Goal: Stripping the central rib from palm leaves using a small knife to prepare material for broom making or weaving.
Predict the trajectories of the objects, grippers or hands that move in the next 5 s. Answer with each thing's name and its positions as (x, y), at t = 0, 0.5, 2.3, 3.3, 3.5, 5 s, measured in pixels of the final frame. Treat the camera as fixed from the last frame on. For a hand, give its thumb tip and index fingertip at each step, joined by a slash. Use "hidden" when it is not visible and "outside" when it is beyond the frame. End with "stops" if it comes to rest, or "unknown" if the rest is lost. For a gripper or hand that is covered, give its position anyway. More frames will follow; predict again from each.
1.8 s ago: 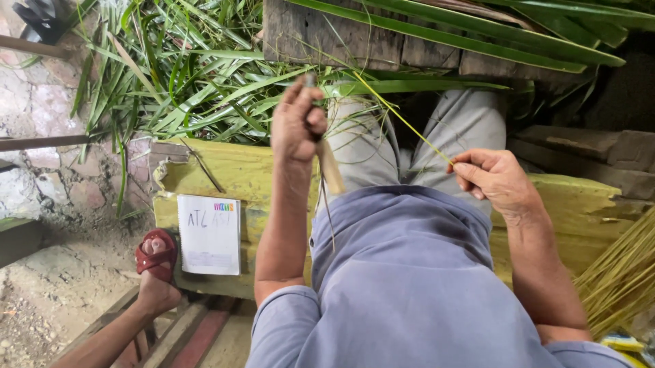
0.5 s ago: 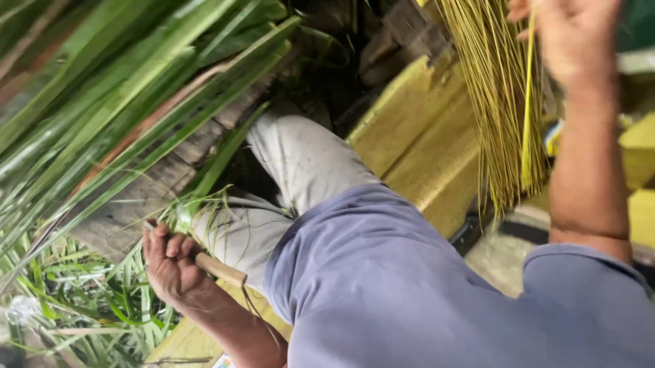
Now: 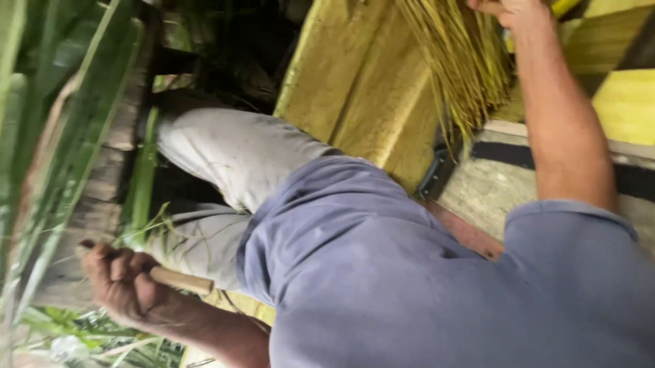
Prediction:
small knife with wooden handle: (158, 274) (283, 223) (304, 223) (321, 246) (315, 244) (321, 237)
green palm leaf with central rib: hidden hidden hidden (261, 142) (255, 160) (243, 156)
left hand: (89, 256)/(94, 253) (265, 175)/(264, 177) (294, 181)/(303, 166) (316, 200)/(313, 183) (310, 198)/(308, 187) (320, 198)/(308, 175)

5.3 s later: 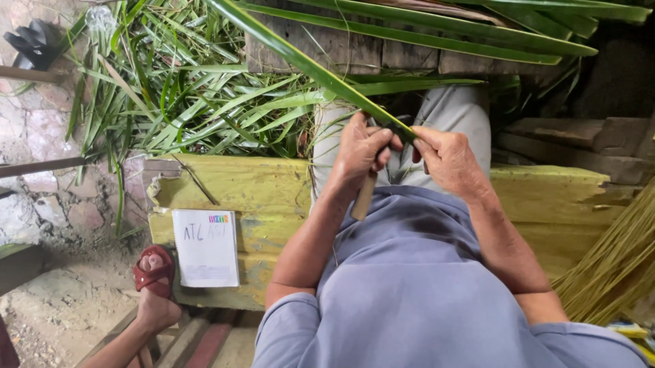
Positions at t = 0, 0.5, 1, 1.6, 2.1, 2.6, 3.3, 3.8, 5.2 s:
small knife with wooden handle: (370, 174) (389, 178) (369, 169) (383, 176) (337, 155) (338, 157) (270, 148) (278, 145) (355, 165)
green palm leaf with central rib: (330, 81) (351, 100) (363, 110) (370, 113) (381, 125) (395, 136) (389, 145) (398, 130) (394, 104)
left hand: (386, 131)/(376, 109) (396, 136)/(391, 126) (378, 125)/(372, 116) (395, 134)/(387, 124) (335, 111)/(328, 105) (334, 112)/(326, 106) (249, 110)/(240, 107) (266, 103)/(241, 93) (348, 117)/(343, 119)
right hand: (417, 142)/(404, 131) (415, 143)/(410, 133) (429, 151)/(416, 145) (416, 141)/(416, 153) (455, 161)/(444, 146) (418, 146)/(414, 151) (400, 153)/(412, 163) (423, 144)/(422, 145) (456, 132)/(453, 122)

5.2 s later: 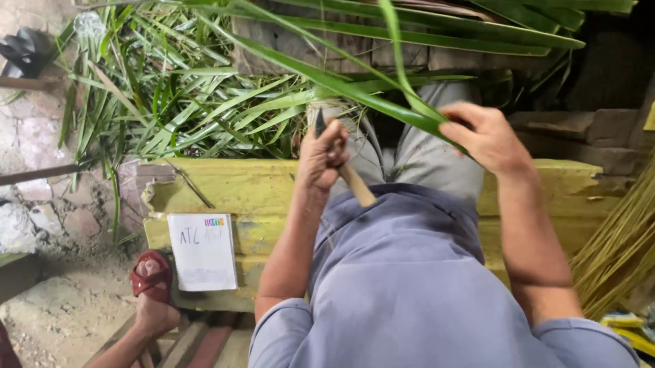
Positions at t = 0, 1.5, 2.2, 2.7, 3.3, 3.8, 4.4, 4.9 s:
small knife with wooden handle: (343, 167) (266, 163) (336, 165) (354, 190) (359, 191) (339, 174) (339, 179) (360, 195)
green palm leaf with central rib: (379, 104) (333, 38) (300, 106) (336, 86) (328, 87) (336, 97) (343, 103) (346, 101)
left hand: (334, 120)/(329, 122) (219, 124)/(235, 137) (330, 117)/(335, 111) (368, 142)/(373, 125) (377, 142)/(380, 130) (347, 120)/(350, 105) (344, 127)/(343, 116) (380, 149)/(383, 135)
right hand: (441, 130)/(438, 120) (386, 107)/(372, 102) (397, 149)/(389, 142) (401, 133)/(397, 131) (396, 139)/(395, 141) (407, 153)/(404, 152) (411, 152)/(409, 148) (404, 147)/(403, 146)

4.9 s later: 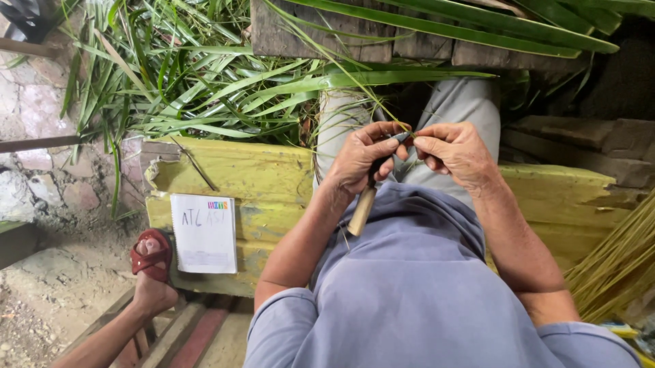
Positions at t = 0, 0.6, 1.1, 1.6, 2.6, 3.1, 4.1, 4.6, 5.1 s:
small knife with wooden handle: (369, 187) (358, 168) (315, 137) (320, 127) (325, 130) (371, 168) (368, 169) (364, 166) (325, 137)
green palm leaf with central rib: (363, 89) (369, 91) (370, 109) (375, 103) (381, 113) (383, 103) (387, 105) (388, 108) (390, 123)
left hand: (395, 141)/(399, 127) (376, 117)/(378, 101) (316, 81)/(313, 68) (310, 74)/(313, 64) (324, 81)/(321, 68) (378, 118)/(376, 102) (379, 116)/(380, 100) (380, 114)/(381, 99) (324, 79)/(322, 65)
right hand: (419, 141)/(418, 140) (423, 147)/(421, 141) (448, 166)/(445, 160) (455, 158)/(448, 156) (460, 173)/(455, 170) (416, 135)/(409, 128) (418, 141)/(414, 133) (417, 139)/(409, 134) (437, 159)/(430, 153)

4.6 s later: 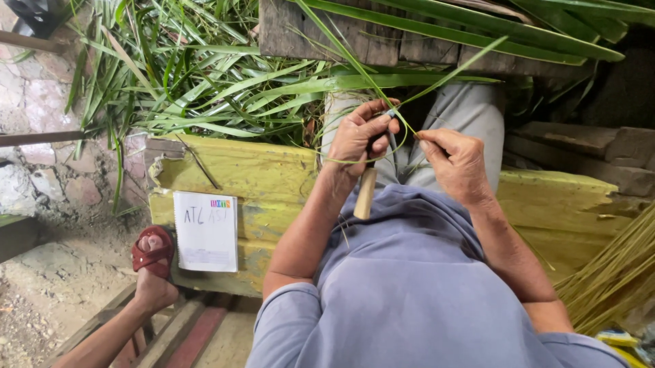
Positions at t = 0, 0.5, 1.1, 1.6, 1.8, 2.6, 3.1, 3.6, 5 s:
small knife with wooden handle: (369, 169) (331, 138) (331, 159) (374, 179) (360, 167) (326, 144) (375, 174) (329, 139) (341, 167)
green palm leaf with central rib: (395, 111) (397, 126) (399, 110) (397, 119) (396, 123) (409, 115) (405, 127) (421, 146) (406, 129)
left hand: (387, 117)/(388, 102) (332, 80)/(330, 66) (350, 111)/(344, 99) (392, 132)/(394, 120) (373, 117)/(373, 104) (328, 92)/(327, 82) (385, 126)/(385, 115) (322, 90)/(319, 84) (365, 124)/(367, 117)
right hand: (423, 142)/(416, 138) (442, 163)/(436, 157) (438, 144)/(436, 139) (419, 143)/(417, 135) (422, 152)/(419, 144) (458, 158)/(452, 155) (437, 154)/(430, 153) (493, 193)/(487, 191) (428, 145)/(424, 140)

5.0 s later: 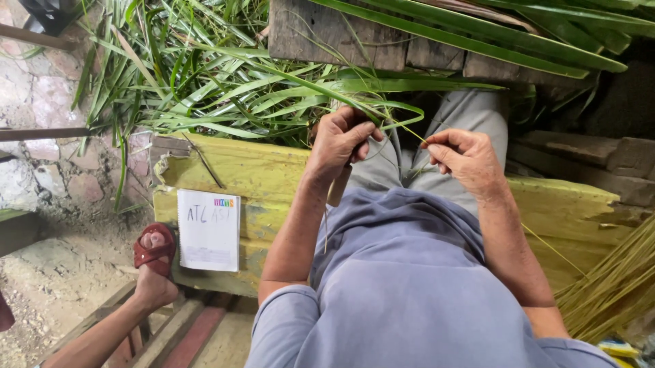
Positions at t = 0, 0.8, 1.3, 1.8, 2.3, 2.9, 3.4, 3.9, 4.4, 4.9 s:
small knife with wooden handle: (345, 168) (351, 165) (349, 158) (350, 163) (355, 161) (295, 123) (343, 178) (381, 176) (361, 156) (317, 134)
green palm leaf with central rib: (410, 132) (409, 137) (407, 146) (411, 142) (413, 148) (417, 162) (424, 119) (417, 128) (412, 139) (417, 150)
left hand: (370, 126)/(372, 119) (364, 117)/(366, 103) (357, 109)/(351, 77) (360, 112)/(364, 93) (363, 109)/(364, 94) (271, 69)/(270, 58) (364, 128)/(361, 113) (392, 123)/(397, 105) (358, 98)/(357, 86) (290, 70)/(293, 54)
right hand: (432, 148)/(428, 143) (429, 155)/(426, 149) (428, 165)/(424, 161) (432, 162)/(429, 156) (434, 170)/(430, 168) (469, 185)/(458, 180) (447, 141)/(442, 138) (438, 145)/(432, 143) (434, 157)/(429, 156) (449, 172)/(440, 175)

